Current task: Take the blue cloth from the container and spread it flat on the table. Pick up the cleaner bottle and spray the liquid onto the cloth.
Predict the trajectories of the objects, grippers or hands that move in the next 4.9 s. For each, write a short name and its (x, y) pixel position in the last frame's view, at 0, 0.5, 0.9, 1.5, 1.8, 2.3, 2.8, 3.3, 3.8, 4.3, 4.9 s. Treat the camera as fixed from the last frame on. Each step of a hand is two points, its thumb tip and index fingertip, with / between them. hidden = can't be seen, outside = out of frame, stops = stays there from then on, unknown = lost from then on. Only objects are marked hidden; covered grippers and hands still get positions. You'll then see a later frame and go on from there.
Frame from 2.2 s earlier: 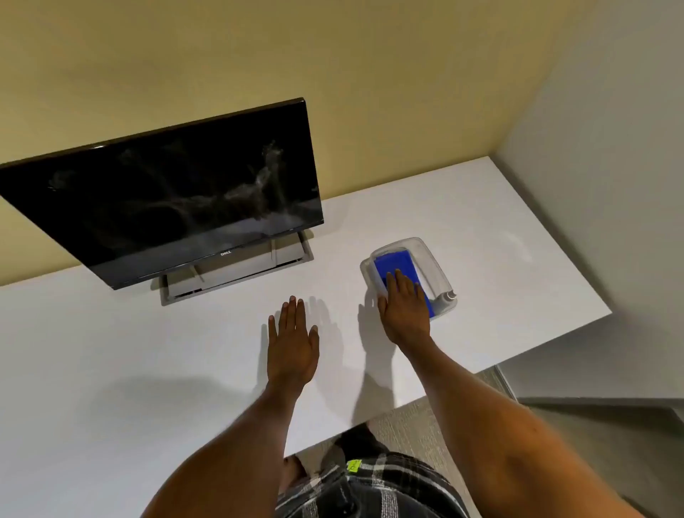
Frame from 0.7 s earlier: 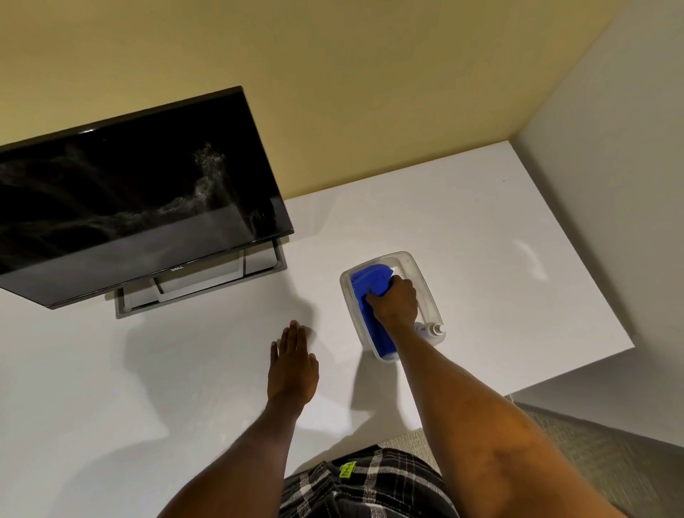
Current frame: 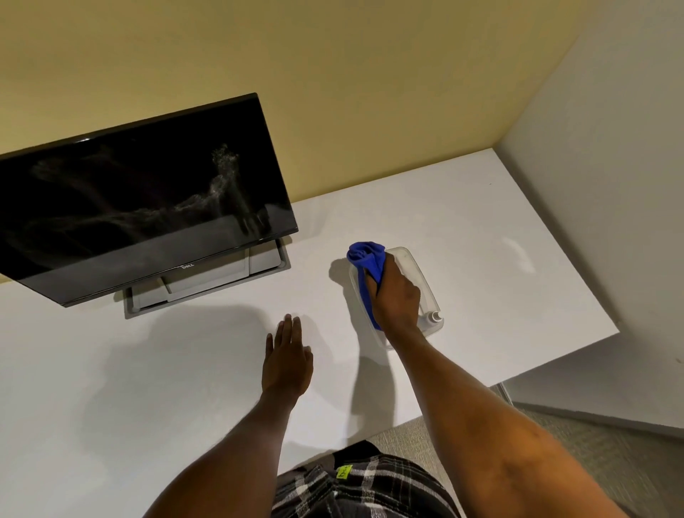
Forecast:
blue cloth: (368, 272) (307, 261) (239, 351) (224, 368) (215, 366) (232, 349) (225, 358) (234, 359) (235, 351) stops
small white spray bottle: (430, 319) (430, 319) (430, 319) (430, 319) (430, 319) (430, 319) (430, 319) (430, 319) (426, 319) (422, 319) (406, 299)
left hand: (303, 344)/(293, 314) (245, 360)/(232, 328) (181, 392)/(165, 361) (176, 397)/(163, 367) (178, 394)/(166, 362) (187, 391)/(172, 361) (191, 390)/(175, 357) (228, 382)/(216, 351) (250, 384)/(239, 352) stops
right hand: (369, 266)/(377, 268) (301, 262)/(315, 251) (224, 320)/(238, 308) (224, 345)/(237, 322) (202, 369)/(196, 337) (216, 376)/(209, 345) (221, 376)/(222, 347) (271, 366)/(278, 342) (392, 322)/(404, 310) (422, 325)/(429, 315) (400, 305)/(410, 294)

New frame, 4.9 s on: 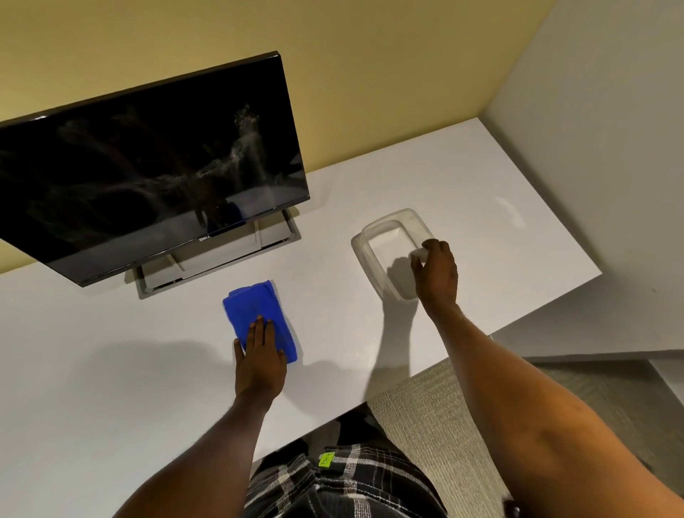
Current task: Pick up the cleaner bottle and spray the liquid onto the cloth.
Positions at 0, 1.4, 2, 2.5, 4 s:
small white spray bottle: (419, 255) (271, 313) (264, 316) hidden (262, 329)
left hand: (279, 347)/(264, 319) (223, 371)/(209, 345) (217, 372)/(202, 347) stops
right hand: (417, 258)/(425, 248) (253, 318)/(270, 315) (245, 331)/(264, 304) (249, 320)/(258, 291) (257, 328)/(264, 328)

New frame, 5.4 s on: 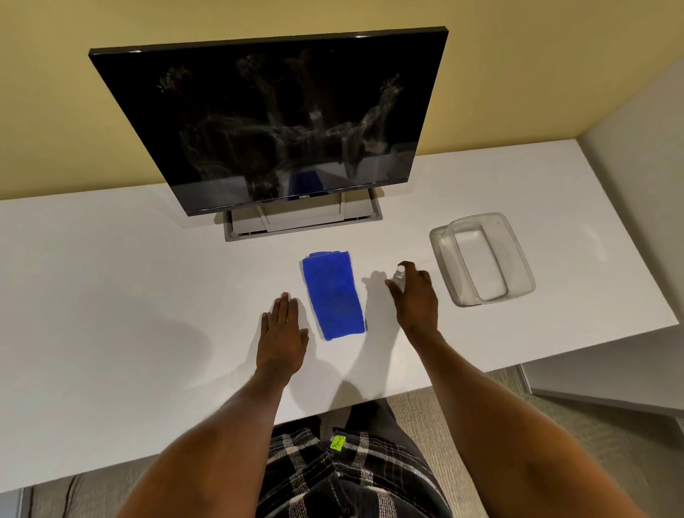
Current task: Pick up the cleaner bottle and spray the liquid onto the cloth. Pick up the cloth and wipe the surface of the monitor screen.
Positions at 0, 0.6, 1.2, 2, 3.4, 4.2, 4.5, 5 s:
blue cloth: (332, 295) (332, 295) (332, 295) (329, 296) (378, 208) (412, 48) (404, 60) (402, 93)
small white spray bottle: (400, 278) (427, 278) stops
left hand: (303, 325)/(290, 296) (309, 329)/(292, 298) (308, 330)/(291, 299) (304, 333)/(291, 301) (309, 204)/(302, 158) (279, 53)/outside (279, 55)/(254, 7) (278, 70)/(257, 28)
right hand: (394, 281)/(404, 267) (420, 281)/(428, 275) (415, 306)/(434, 298) (330, 283)/(347, 278) (380, 201)/(392, 183) (436, 86)/(440, 25) (413, 96)/(426, 29) (401, 109)/(403, 44)

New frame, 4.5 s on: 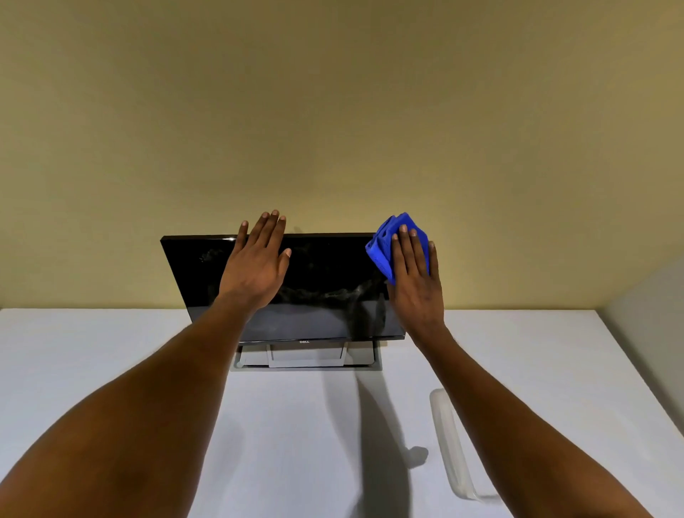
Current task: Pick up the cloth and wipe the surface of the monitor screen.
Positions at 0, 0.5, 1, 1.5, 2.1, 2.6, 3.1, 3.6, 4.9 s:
blue cloth: (397, 246) (397, 266) (376, 283) (379, 317) (417, 258) (374, 314) (381, 341) (411, 331) (386, 268)
left hand: (286, 247)/(277, 217) (286, 255)/(279, 226) (283, 257)/(279, 226) (284, 259)/(279, 227) (287, 260)/(279, 227) (285, 261)/(279, 228) (287, 264)/(280, 229) (288, 265)/(280, 229) (227, 247)/(224, 222)
right hand: (398, 277)/(404, 236) (391, 283)/(386, 243) (373, 301)/(347, 274) (382, 328)/(350, 324) (419, 269)/(387, 253) (383, 325)/(343, 314) (391, 346)/(361, 349) (416, 339)/(386, 331) (376, 284)/(368, 247)

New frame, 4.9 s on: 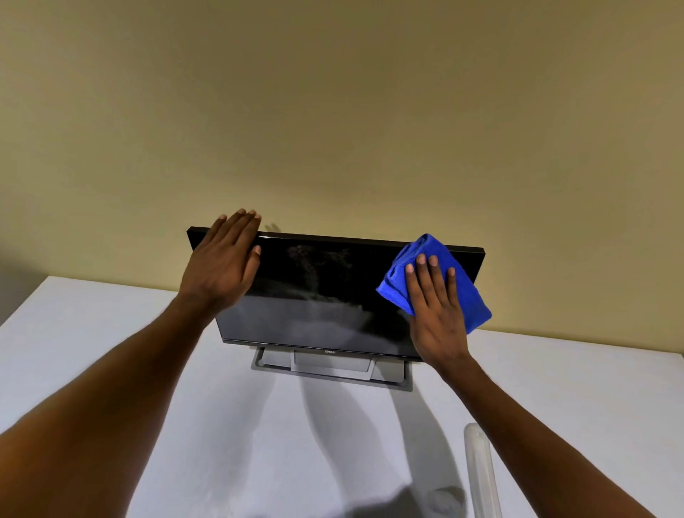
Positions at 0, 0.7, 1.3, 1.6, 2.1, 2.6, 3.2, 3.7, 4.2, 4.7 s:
blue cloth: (433, 286) (327, 314) (425, 315) (409, 315) (332, 339) (386, 357) (452, 290) (392, 283) (326, 340) (398, 279)
right hand: (418, 301)/(414, 260) (324, 327)/(289, 306) (424, 330)/(387, 304) (404, 331)/(369, 301) (328, 354)/(297, 341) (389, 371)/(361, 360) (450, 300)/(413, 277) (383, 298)/(362, 261) (324, 358)/(294, 341) (395, 297)/(359, 264)

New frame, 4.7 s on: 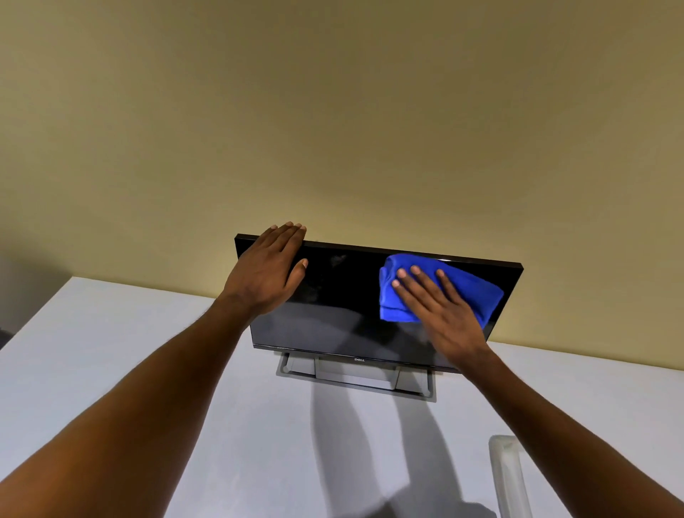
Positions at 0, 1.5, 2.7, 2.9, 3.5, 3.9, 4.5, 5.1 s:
blue cloth: (438, 290) (291, 325) (278, 349) (281, 356) (345, 375) (290, 369) (335, 378) (411, 395)
left hand: (302, 258)/(298, 228) (242, 261)/(257, 232) stops
right hand: (434, 308)/(401, 275) (290, 339)/(257, 321) (279, 361)/(247, 345) (283, 365)/(254, 351) (347, 382)/(320, 362) (274, 395)/(266, 370) (321, 410)/(317, 377) (395, 396)/(399, 361)

